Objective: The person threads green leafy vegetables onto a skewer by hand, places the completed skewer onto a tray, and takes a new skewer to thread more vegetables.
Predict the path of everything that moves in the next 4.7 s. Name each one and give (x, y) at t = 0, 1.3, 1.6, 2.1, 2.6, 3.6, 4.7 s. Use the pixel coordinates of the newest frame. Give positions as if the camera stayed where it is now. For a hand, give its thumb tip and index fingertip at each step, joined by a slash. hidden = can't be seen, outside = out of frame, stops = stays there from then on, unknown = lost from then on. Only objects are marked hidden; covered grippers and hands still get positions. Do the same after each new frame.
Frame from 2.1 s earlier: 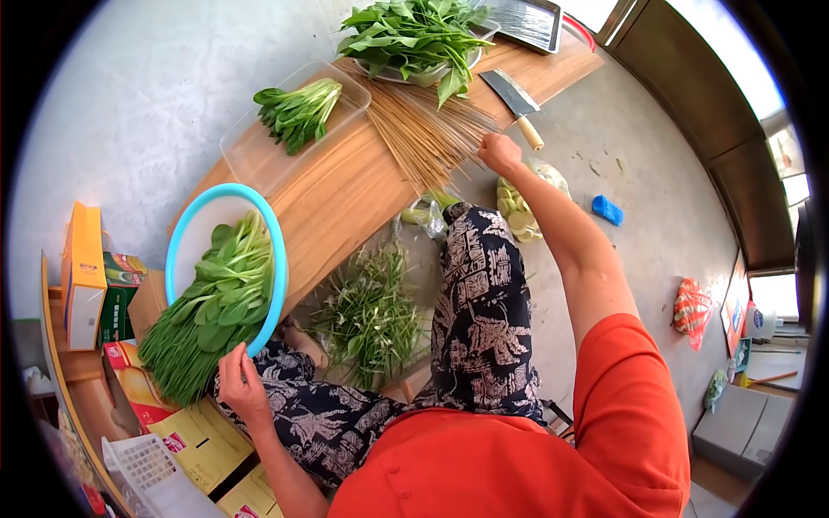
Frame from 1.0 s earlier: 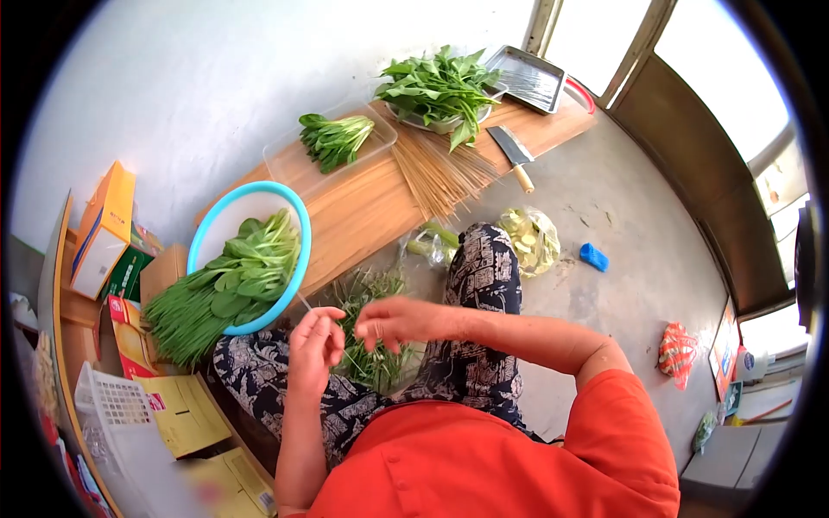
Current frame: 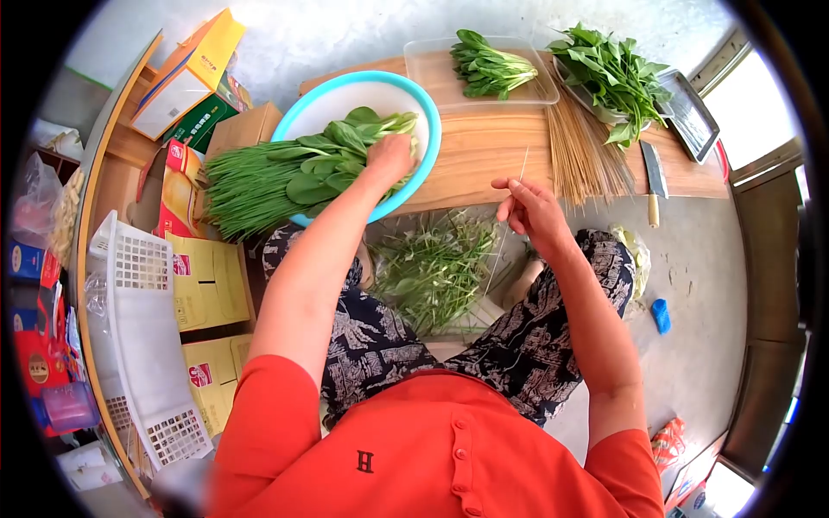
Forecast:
thin bamboo skewer: (509, 215) (506, 219) (509, 220) (506, 221) (504, 223) (504, 222) (469, 185)
bunch of leafy green stalks: hidden hidden hidden (347, 136) (326, 129) (326, 172) (407, 291)
left hand: (414, 161)/(407, 151) (390, 136)/(390, 135) (394, 176)/(392, 158) (368, 133)/(359, 120) (328, 111)/(329, 107) (349, 188)/(355, 178) (410, 226)/(425, 217)
right hand: (514, 182)/(495, 187) (511, 184)/(492, 190) (512, 185)/(494, 192) (510, 185)/(492, 192) (508, 189)/(491, 195) (509, 191)/(491, 197) (426, 145)/(414, 144)

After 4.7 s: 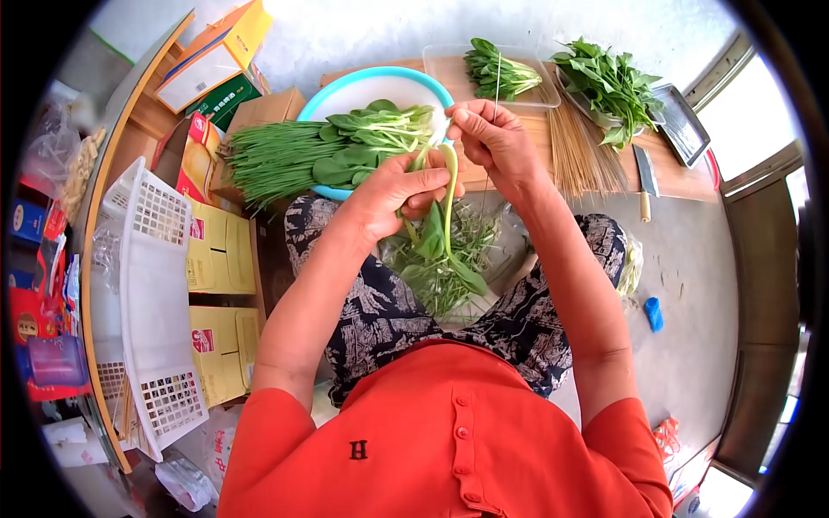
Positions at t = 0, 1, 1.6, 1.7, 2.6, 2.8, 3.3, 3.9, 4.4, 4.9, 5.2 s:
thin bamboo skewer: (492, 145) (489, 183) (495, 227) (498, 230) (472, 237) (474, 251) (476, 256) (486, 266) (498, 230) (518, 220) (506, 216)
bunch of leafy green stalks: (438, 231) (418, 250) (423, 230) (436, 226) (427, 222) (426, 222) (426, 225) (427, 220) (451, 209) (455, 223) (445, 230)
left hand: (446, 170)/(455, 170) (432, 190)/(433, 181) (424, 174)/(418, 167) (433, 175)/(427, 167) (426, 175)/(421, 166) (423, 176)/(420, 170) (424, 178)/(418, 175) (426, 190)/(423, 184) (456, 208)/(448, 201) (426, 186)/(435, 175) (460, 199)/(458, 189)
right hand: (461, 111)/(450, 111) (443, 183)/(443, 177) (479, 194)/(453, 209) (476, 202)/(448, 206) (453, 216)/(436, 213) (452, 216)/(435, 210) (451, 217)/(432, 209) (454, 223)/(438, 227) (455, 203)/(457, 205) (485, 187)/(485, 186) (471, 190)/(475, 190)

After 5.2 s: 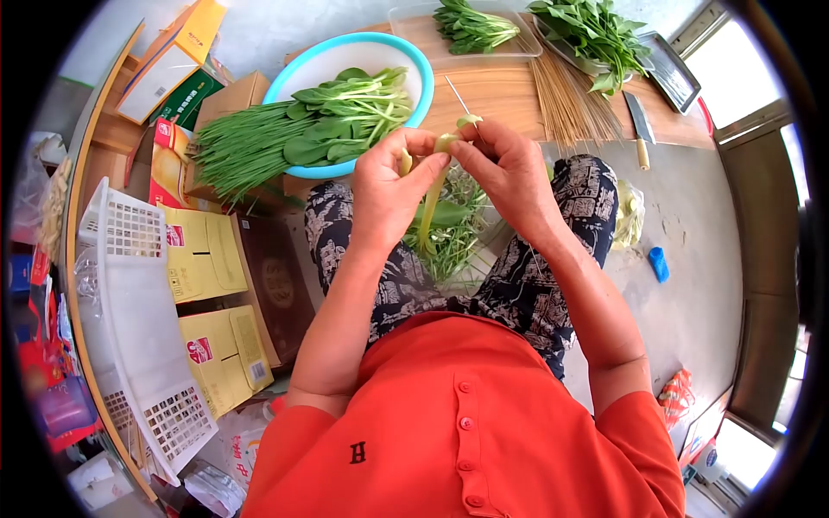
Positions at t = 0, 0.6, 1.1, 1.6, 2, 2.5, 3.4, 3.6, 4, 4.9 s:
thin bamboo skewer: (500, 171) (473, 224) (474, 225) (474, 223) (498, 218) (489, 189) (475, 211) (478, 216) (485, 219) (496, 220)
bunch of leafy green stalks: (431, 194) (398, 170) (400, 168) (406, 159) (426, 173) (437, 159) (409, 163) (414, 155) stops
left hand: (445, 158)/(441, 147) (390, 125)/(383, 120) (393, 129)/(382, 124) (388, 133)/(378, 122) (418, 156)/(407, 144) (456, 174)/(442, 160) (376, 114)/(368, 106) (380, 116)/(370, 109) unknown
right hand: (456, 146)/(460, 146) (444, 188)/(426, 199) (442, 183)/(423, 197) (444, 187)/(424, 202) (454, 161)/(441, 181) (446, 159)/(448, 161) (450, 177)/(435, 190) (452, 175)/(436, 189) (456, 177)/(442, 192) unknown

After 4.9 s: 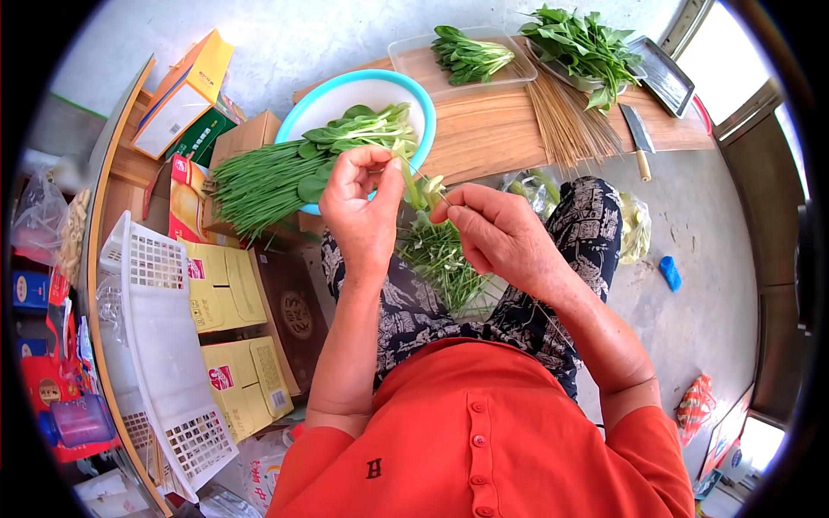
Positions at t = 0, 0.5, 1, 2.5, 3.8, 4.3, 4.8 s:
thin bamboo skewer: (495, 250) (500, 250) (524, 202) (521, 206) (520, 206) (521, 211) (517, 213)
bunch of leafy green stalks: (421, 194) (438, 191) (504, 176) (499, 185) (497, 181) (492, 190) (484, 193)
bunch of leafy green stalks: hidden hidden hidden (344, 158) (319, 101) (287, 107) (302, 147)
left hand: (395, 162)/(387, 153) (422, 179)/(419, 166) (377, 135)/(377, 127) (360, 160)/(364, 155) (322, 75)/(316, 76) (249, 74)/(251, 71) (347, 135)/(345, 131)

